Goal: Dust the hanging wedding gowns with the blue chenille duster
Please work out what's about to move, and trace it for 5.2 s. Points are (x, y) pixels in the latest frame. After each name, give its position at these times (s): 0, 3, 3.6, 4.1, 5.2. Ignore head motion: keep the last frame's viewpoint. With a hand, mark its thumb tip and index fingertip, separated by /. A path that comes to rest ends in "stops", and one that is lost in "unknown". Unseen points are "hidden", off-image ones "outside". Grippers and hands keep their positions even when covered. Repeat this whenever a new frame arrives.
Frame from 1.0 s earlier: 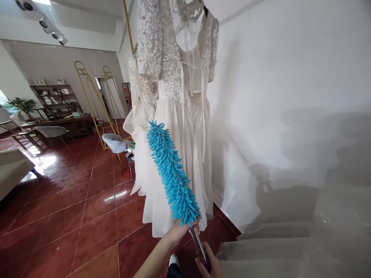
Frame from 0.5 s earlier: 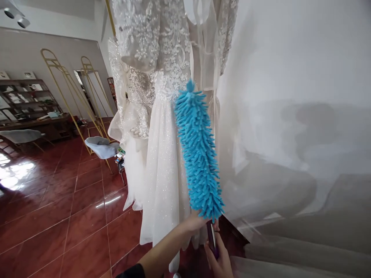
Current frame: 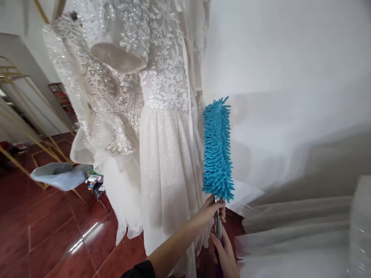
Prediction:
blue chenille duster: (218, 171) (213, 203) (216, 176) (216, 192) (180, 194)
left hand: (226, 205)/(224, 205) (222, 222)/(221, 221) (225, 200)/(225, 197) (224, 213)/(223, 211) unknown
right hand: (212, 232)/(212, 225) (211, 248)/(208, 247) (210, 231)/(209, 231) (212, 246)/(215, 237) (233, 250)/(225, 238)

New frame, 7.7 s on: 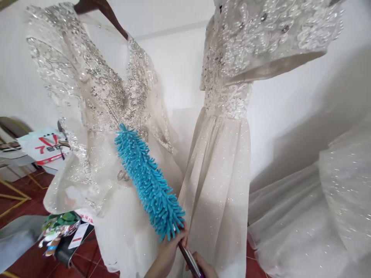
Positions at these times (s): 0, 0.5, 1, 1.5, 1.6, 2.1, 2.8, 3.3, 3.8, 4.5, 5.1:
blue chenille duster: (159, 201) (176, 195) (179, 172) (184, 163) (183, 166) (175, 185) (182, 168) (175, 193) (175, 170) (182, 189) (180, 188)
left hand: (187, 230)/(187, 234) (195, 226)/(197, 225) (185, 197)/(187, 205) (183, 183)/(187, 189) (183, 185)/(187, 192) (179, 198)/(180, 206) (183, 187)/(188, 195) (179, 207)/(181, 215) (175, 186)/(178, 194) (184, 204)/(183, 213) (183, 203)/(184, 211)

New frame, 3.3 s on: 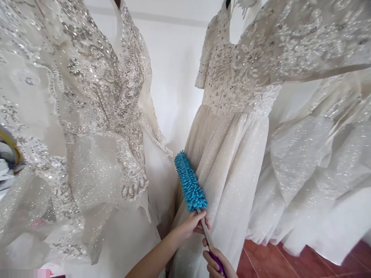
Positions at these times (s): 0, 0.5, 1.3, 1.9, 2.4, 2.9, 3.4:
blue chenille duster: (195, 198) (199, 172) (202, 191) (198, 191) (181, 171) (191, 187) (182, 169)
left hand: (207, 211)/(207, 220) (210, 189)/(210, 197) (214, 207)/(213, 216) (212, 205)/(212, 214) (194, 182)/(194, 188) (203, 197)/(204, 207) (199, 183)/(200, 191)
right hand: (212, 244)/(205, 244) (209, 225)/(205, 223) (216, 246)/(209, 241) (214, 243)/(208, 240) (198, 215)/(194, 215) (208, 229)/(203, 228) (205, 217)/(200, 217)

